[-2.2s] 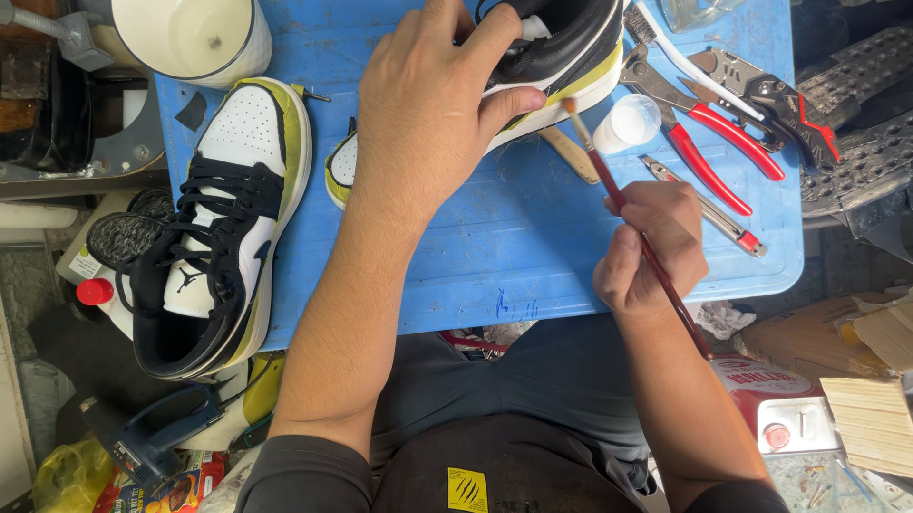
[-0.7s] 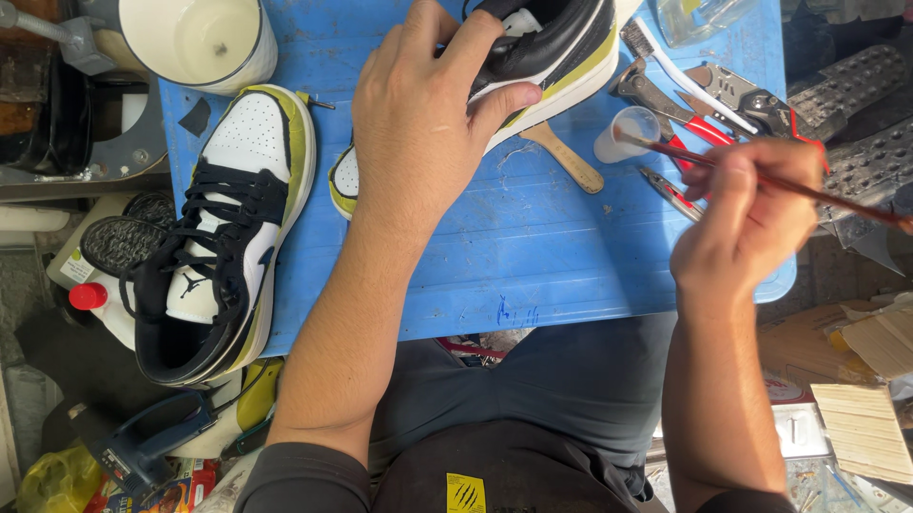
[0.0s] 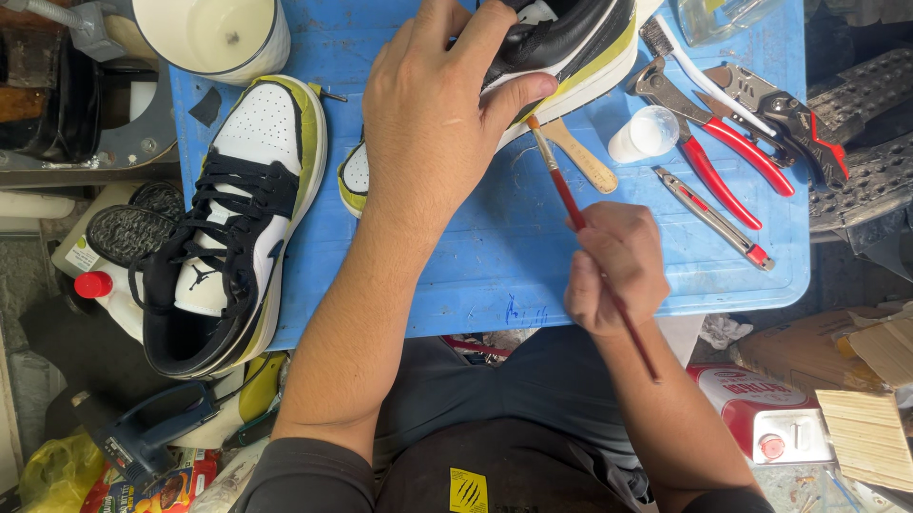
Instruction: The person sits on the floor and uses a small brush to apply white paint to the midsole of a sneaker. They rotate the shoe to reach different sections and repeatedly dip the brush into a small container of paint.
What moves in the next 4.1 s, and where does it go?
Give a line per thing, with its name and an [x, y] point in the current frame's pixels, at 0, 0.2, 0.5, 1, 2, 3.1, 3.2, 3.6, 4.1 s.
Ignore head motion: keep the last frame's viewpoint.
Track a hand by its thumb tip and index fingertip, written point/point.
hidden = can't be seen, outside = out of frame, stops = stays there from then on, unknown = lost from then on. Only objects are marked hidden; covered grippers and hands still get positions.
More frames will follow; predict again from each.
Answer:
black and white sneaker with yellow tape: [506, 83] [506, 80] [508, 83] [506, 83] [506, 81] [504, 88] [505, 90] [502, 91] [489, 75]
thin red-handled paintbrush: [592, 245] [648, 225] [648, 232] [755, 171] [711, 204] [792, 177] [791, 171] [796, 182] [633, 193]
left hand: [558, 86]/[516, 9] [556, 87]/[514, 11] [557, 87]/[515, 14] [556, 89]/[519, 16] [558, 93]/[515, 13] [559, 103]/[501, 48] [561, 111]/[502, 52] [566, 109]/[504, 56] [553, 81]/[505, 4]
right hand: [580, 240]/[595, 229] [648, 217]/[659, 202] [642, 223]/[654, 214] [740, 153]/[730, 164] [718, 198]/[713, 185] [805, 157]/[793, 168] [767, 146]/[759, 165] [833, 180]/[820, 179] [640, 186]/[634, 185]

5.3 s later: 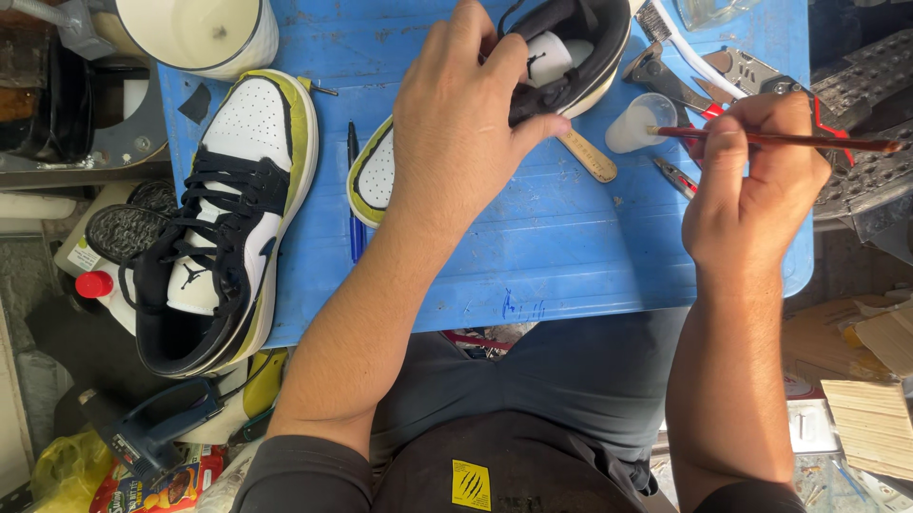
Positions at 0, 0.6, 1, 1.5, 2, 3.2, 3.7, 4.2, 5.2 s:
black and white sneaker with yellow tape: [499, 93] [494, 78] [490, 73] [508, 108] [506, 132] [446, 102] [444, 73] [453, 67] [474, 61]
thin red-handled paintbrush: [770, 138] [737, 175] [653, 183] [664, 212] [668, 203] hidden hidden hidden [788, 164]
left hand: [568, 132]/[519, 77] [526, 103]/[490, 29] [502, 100]/[478, 20] [520, 141]/[482, 72] [532, 146]/[470, 98] [480, 90]/[402, 63] [484, 78]/[408, 54] [491, 77]/[414, 53] [504, 71]/[430, 44]
right hand: [745, 129]/[731, 142] [774, 173]/[764, 175] [660, 173]/[654, 176] [679, 205]/[667, 207] [679, 188]/[667, 197] outside unknown

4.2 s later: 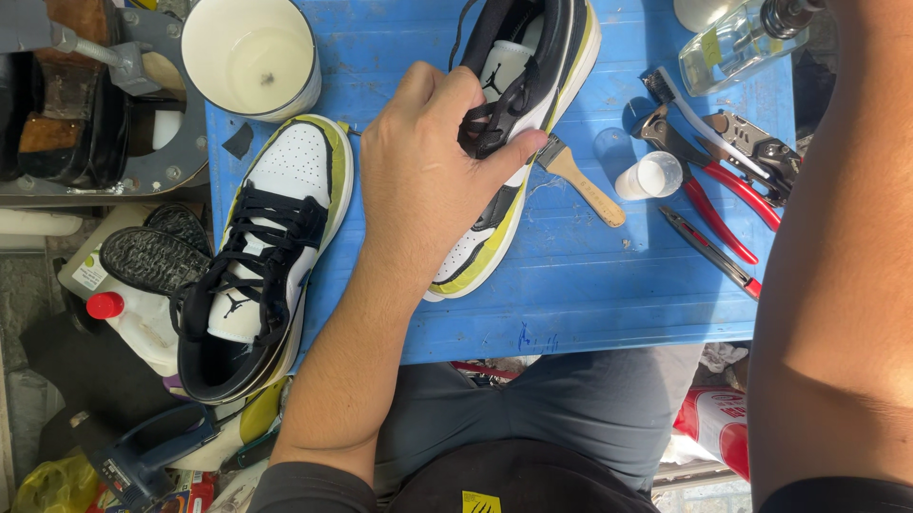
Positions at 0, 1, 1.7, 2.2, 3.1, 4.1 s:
black and white sneaker with yellow tape: [511, 131] [531, 129] [524, 137] [525, 140] [525, 142] [512, 141]
thin red-handled paintbrush: hidden [809, 233] [738, 238] [694, 225] [718, 232] [750, 269]
left hand: [543, 142]/[477, 118] [557, 139]/[494, 113] [560, 127]/[487, 104] [559, 126]/[486, 106] [556, 122]/[486, 112] [548, 115]/[479, 97]

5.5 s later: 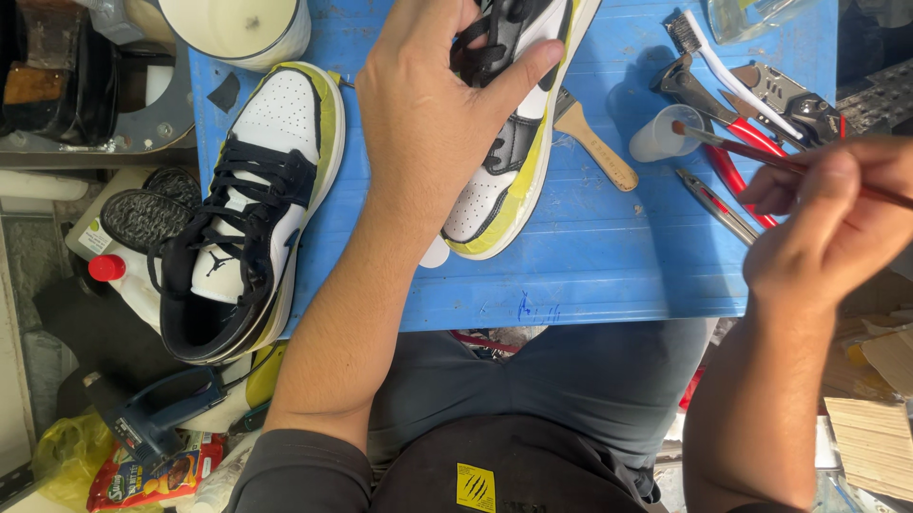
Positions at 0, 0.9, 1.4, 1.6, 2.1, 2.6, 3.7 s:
thin red-handled paintbrush: [813, 171] [667, 253] [710, 251] [721, 245] [839, 168] [811, 166] [733, 259]
left hand: [557, 52]/[480, 37] [553, 56]/[493, 24] [550, 51]/[493, 20] [552, 53]/[490, 32] [569, 65]/[519, 11] [589, 81]/[549, 15] [568, 25]/[537, 20]
right hand: [846, 165]/[811, 177] [699, 237]/[672, 249] [730, 239]/[700, 246] [764, 236]/[725, 241] [879, 169]/[822, 176] [866, 159]/[811, 175] [779, 247]/[736, 256]

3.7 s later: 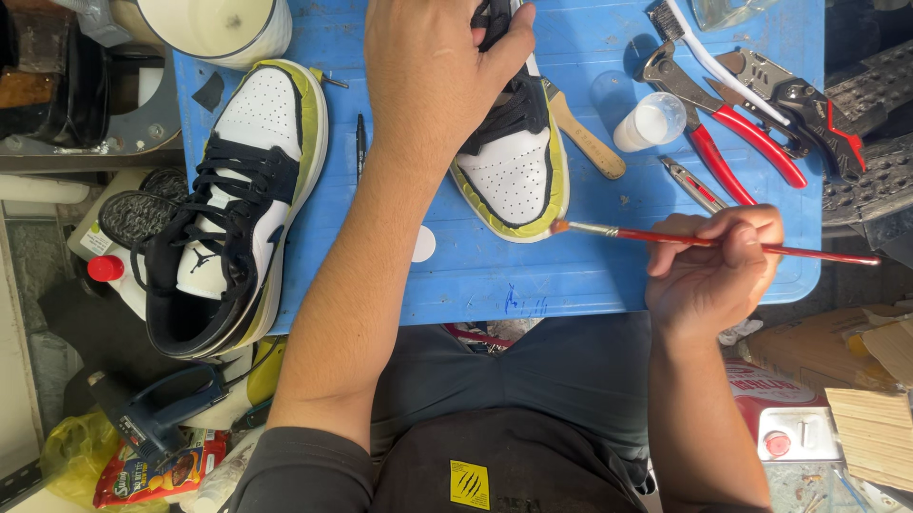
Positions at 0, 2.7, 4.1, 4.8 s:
black and white sneaker with yellow tape: [496, 86] hidden [528, 91] [522, 95]
thin red-handled paintbrush: [713, 244] [752, 288] [886, 192] [831, 226]
right hand: [758, 230]/[717, 241] [800, 285]/[773, 265] outside/[850, 259] outside/[852, 226]

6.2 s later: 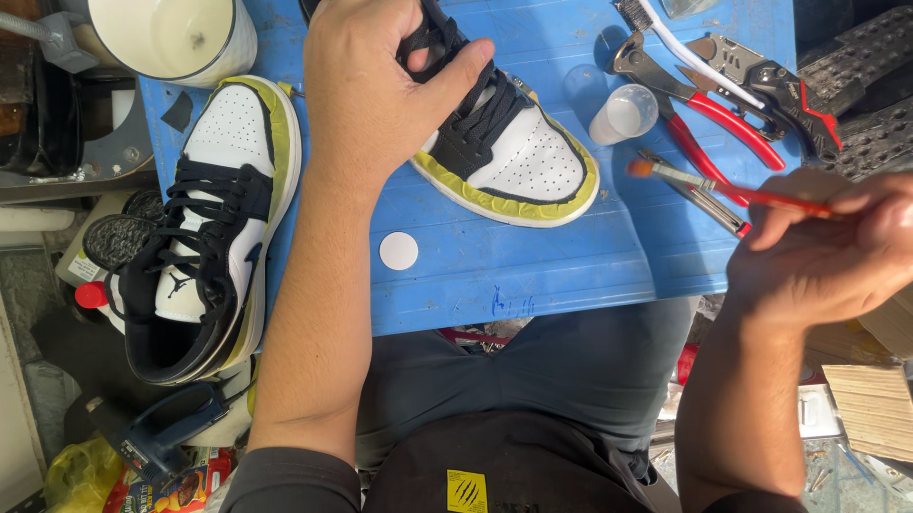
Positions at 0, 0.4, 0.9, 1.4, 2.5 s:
black and white sneaker with yellow tape: [459, 107] [464, 102] [466, 102] [464, 103] [435, 73]
thin red-handled paintbrush: [806, 207] [763, 221] [764, 232] [779, 199] [780, 144]
left hand: [475, 49]/[403, 71] [476, 47]/[402, 73] [470, 39]/[401, 73] [471, 42]/[401, 75] [434, 53]/[379, 43]
right hand: [902, 206]/[832, 206] [842, 224]/[790, 222] [838, 219]/[795, 222] [866, 191]/[812, 198] [837, 123]/[785, 137]

